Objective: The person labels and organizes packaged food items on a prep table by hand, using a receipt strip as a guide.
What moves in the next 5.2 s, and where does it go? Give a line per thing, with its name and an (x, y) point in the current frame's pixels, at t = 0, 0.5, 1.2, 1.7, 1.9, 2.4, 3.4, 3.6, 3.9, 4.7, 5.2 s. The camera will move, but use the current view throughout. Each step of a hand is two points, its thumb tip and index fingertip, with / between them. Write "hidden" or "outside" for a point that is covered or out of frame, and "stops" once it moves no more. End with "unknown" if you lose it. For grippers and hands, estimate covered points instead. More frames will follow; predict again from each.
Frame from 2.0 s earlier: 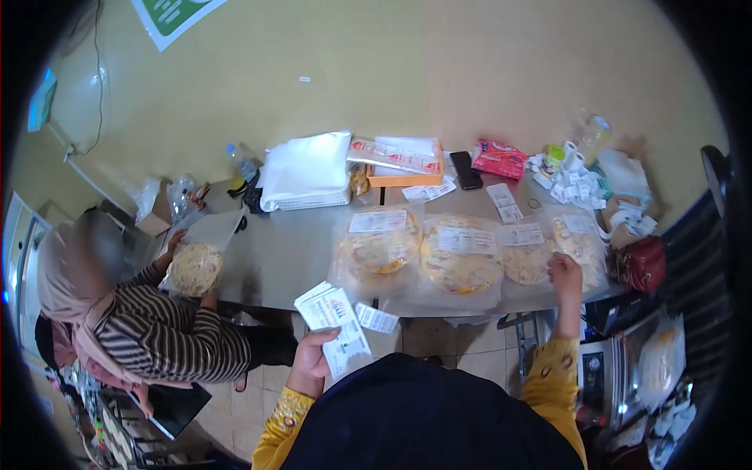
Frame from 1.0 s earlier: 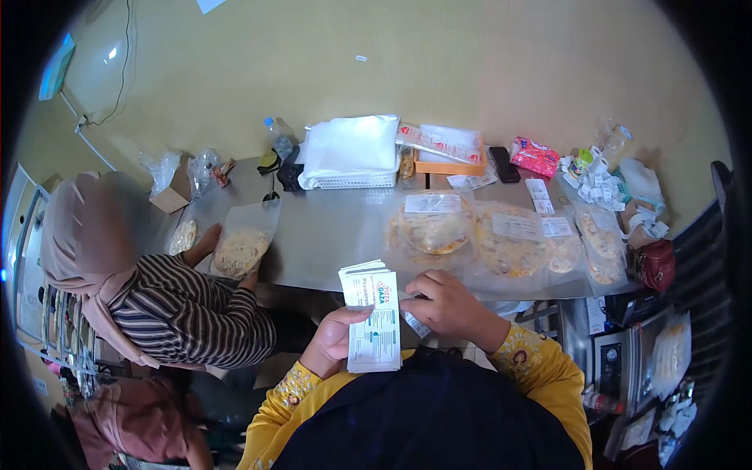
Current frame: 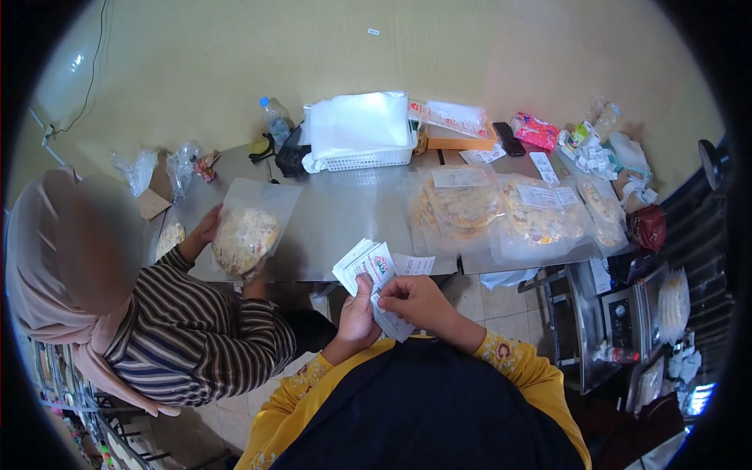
stack of printed product labels: (375, 287) (407, 284) (444, 286) (427, 314) (415, 323) (377, 343) (345, 346) (339, 346) (332, 343) (330, 343) (341, 336)
strip of small white stickers: (414, 266) (444, 260) (460, 257) (433, 294) (424, 307) (402, 333) (376, 339) (371, 339) (361, 336) (359, 336) (380, 325)
small pizza in clear bag: (247, 237) (247, 237) (247, 237) (247, 237) (247, 237) (247, 237) (247, 237) (247, 237) (247, 237) (359, 211) (377, 214)
printed product label: hidden hidden hidden (425, 315) (417, 323) (395, 297) (375, 237) (373, 234) (384, 237) (368, 212) (354, 203)
left hand: (356, 277)/(384, 267) (388, 274)/(412, 263) (423, 278)/(439, 263) (423, 310)/(423, 299) (408, 319)/(411, 310) (381, 344)/(386, 338) (347, 347)/(352, 342) (342, 347)/(348, 343) (336, 342)/(342, 339) (332, 344)/(338, 341) (341, 335)/(349, 329)
right hand: (382, 302)/(385, 301) (420, 307)/(435, 290) (463, 282)/(470, 268) (446, 306)/(442, 302) (435, 309)/(433, 305) (407, 299)/(401, 303) (382, 241)/(384, 243) (381, 236)/(383, 238) (390, 237)/(393, 239) (376, 232)/(374, 227) (394, 188)/(385, 187)

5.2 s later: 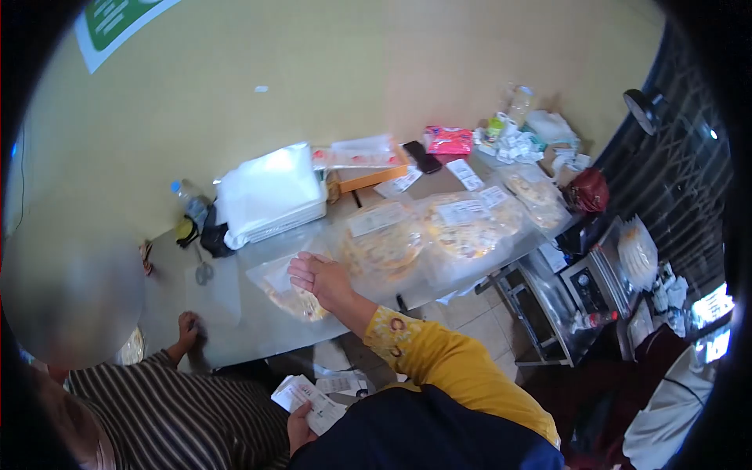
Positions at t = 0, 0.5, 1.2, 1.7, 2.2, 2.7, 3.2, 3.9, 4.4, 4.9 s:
stack of printed product labels: (308, 403) (345, 373) (382, 331) (360, 366) (329, 394) (348, 383) (371, 367) (352, 380) (328, 397) (289, 392)
strip of small white stickers: (341, 383) (370, 348) (410, 305) (392, 335) (360, 375) (383, 372) (410, 354) (389, 364) (359, 379) (320, 365)
small pizza in clear bag: (297, 288) (511, 205) (499, 198) stops
printed product label: (280, 274) (491, 195) (484, 182) stops
left hand: (307, 402)/(313, 394) (342, 371)/(342, 359) (384, 329)/(384, 316) (354, 360)/(357, 340) (321, 389)/(330, 369) (339, 376)/(351, 361) (359, 359)/(375, 344) (339, 374)/(353, 357) (313, 389)/(330, 372) (269, 394)/(292, 371)
right hand: (307, 256)/(300, 255) (533, 166)/(521, 164) (505, 202)/(504, 197) (390, 337)/(381, 332) (357, 374)/(349, 367) (385, 369)/(378, 364) (401, 345)/(395, 342) (381, 354)/(374, 356) (363, 375)/(355, 374) (310, 409)/(310, 404)

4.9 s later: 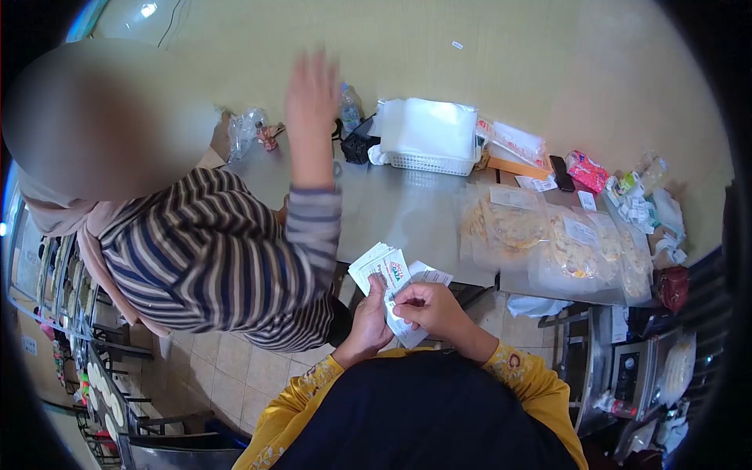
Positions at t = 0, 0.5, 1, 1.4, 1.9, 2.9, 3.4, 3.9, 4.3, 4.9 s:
stack of printed product labels: (387, 286) (383, 289) (384, 287) (392, 298) (412, 293) (440, 275) (425, 275) (425, 288) (439, 289) (424, 302)
strip of small white stickers: (430, 275) (427, 280) (425, 280) (424, 284) (442, 275) (464, 246) (456, 249) (458, 269) (465, 278) (433, 289)
left hand: (368, 277)/(399, 270) (366, 283)/(398, 278) (370, 288)/(399, 283) (378, 290)/(403, 285) (391, 280)/(422, 277) (448, 270)/(450, 258) (431, 275)/(431, 261) (423, 284)/(433, 273) (436, 279)/(448, 269) (426, 301)/(428, 292)
right hand: (397, 309)/(398, 306) (392, 311)/(395, 309) (393, 315)/(397, 312) (399, 320)/(415, 311) (433, 318)/(450, 304) (470, 283)/(465, 277) (461, 277)/(464, 275) (462, 267)/(459, 264) (464, 279)/(463, 277) (452, 304)/(453, 303)

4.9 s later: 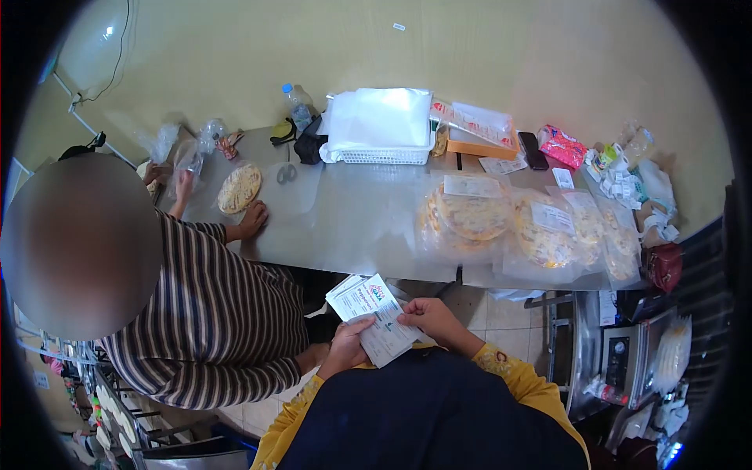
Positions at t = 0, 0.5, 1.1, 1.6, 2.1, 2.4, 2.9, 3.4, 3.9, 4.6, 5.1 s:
stack of printed product labels: (372, 318) (341, 327) (349, 327) (360, 334) (360, 340) (356, 342) (350, 343) (354, 341) (359, 337) (354, 320) (378, 302)
strip of small white stickers: (378, 308) (361, 312) (376, 313) (384, 319) (384, 325) (383, 328) (382, 333) (387, 333) (392, 329) (404, 300) (412, 280)
printed product label: (380, 318) (415, 264) (421, 267) stops
left hand: (373, 318)/(377, 307) (343, 326)/(349, 311) (347, 331)/(364, 310) (357, 339)/(376, 319) (355, 335)/(375, 325) (346, 331)/(373, 326) (338, 334)/(366, 323) (339, 334)/(369, 316) (344, 327)/(372, 313) (332, 306)/(363, 286) (359, 295)/(387, 284)
right hand: (400, 319)/(403, 317) (426, 276)/(422, 278) (396, 304)/(397, 299) (390, 319)/(387, 315) (391, 336)/(392, 331) (386, 337)/(383, 331) (382, 338)/(376, 329) (396, 331)/(394, 321) (397, 330)/(394, 322) (399, 302)/(395, 299) (393, 319)/(392, 314)

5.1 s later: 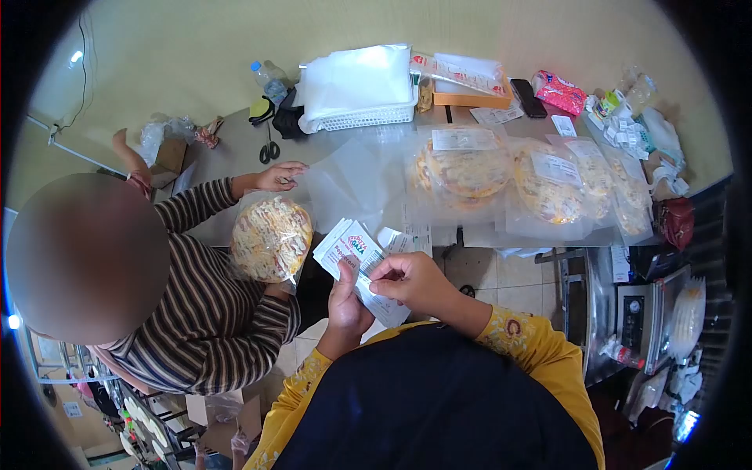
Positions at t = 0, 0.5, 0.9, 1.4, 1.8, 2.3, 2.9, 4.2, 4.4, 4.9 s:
stack of printed product labels: (360, 269) (359, 272) (358, 284) (363, 296) (359, 299) (358, 301) (366, 296) (366, 306) (366, 305) (353, 287)
strip of small white stickers: (395, 241) (391, 247) (379, 256) (385, 276) (381, 278) (378, 281) (387, 279) (390, 283) (389, 285) (385, 278)
printed product label: hidden hidden hidden (362, 299) (383, 268) (414, 237) (403, 239) stops
left hand: (337, 263)/(369, 248) (344, 272)/(369, 256) (334, 276)/(361, 263) (365, 297)/(372, 282) (361, 298)/(367, 284) (357, 304)/(366, 284) (362, 301)/(377, 279) (360, 306)/(384, 288) (358, 303)/(381, 286) (334, 280)/(362, 270)
right hand: (375, 287)/(375, 282) (365, 291)/(370, 284) (381, 293)/(394, 277) (390, 306)/(391, 301) (409, 276)/(408, 279) (430, 241)/(431, 242) (390, 276)/(386, 271) (403, 292)/(397, 288) (401, 289)/(396, 288) (359, 303)/(360, 300)

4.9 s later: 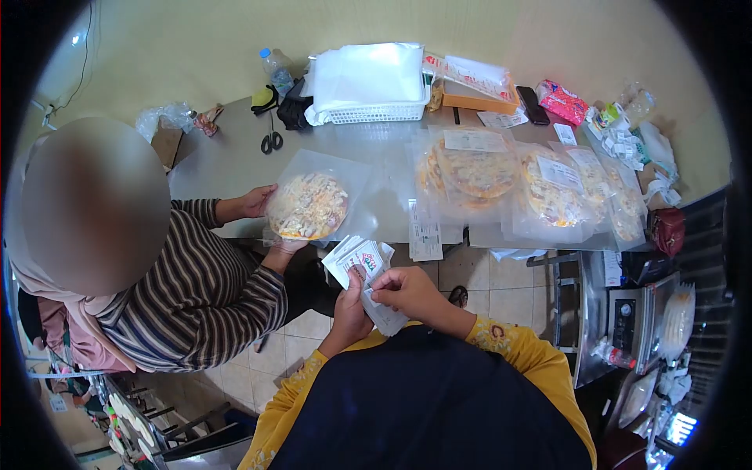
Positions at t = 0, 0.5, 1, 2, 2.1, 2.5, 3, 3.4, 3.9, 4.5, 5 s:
stack of printed product labels: (367, 280) (368, 280) (375, 288) (368, 296) (354, 301) (328, 309) (311, 304) (312, 283) (321, 265) (313, 272) (315, 286)
strip of small white stickers: (399, 271) (394, 265) (389, 260) hidden hidden hidden hidden hidden hidden hidden hidden
printed product label: hidden hidden (380, 290) (376, 294) (382, 273) (378, 214) (381, 167) (378, 164) (381, 157) (375, 146) hidden
small pizza in clear bag: (309, 206) (309, 206) (309, 206) (309, 206) (309, 206) (309, 206) (309, 206) (309, 206) (309, 206) (369, 95) (465, 128)
left hand: (347, 272)/(375, 263) (352, 274)/(375, 265) (373, 285)/(381, 270) (367, 299)/(370, 287) (360, 301)/(362, 287) (332, 312)/(336, 297) (317, 309)/(319, 294) (318, 287)/(320, 275) (326, 267)/(326, 255) (320, 275)/(321, 264) (317, 289)/(321, 273)
right hand: (376, 296)/(376, 293) (372, 296)/(386, 282) (395, 297)/(399, 286) (396, 295)/(397, 291) (395, 276)/(395, 275) (383, 221)/(386, 226) (376, 175)/(382, 175) (373, 174)/(378, 172) (373, 165)/(381, 163) (364, 187)/(361, 180) (374, 122)/(362, 126)

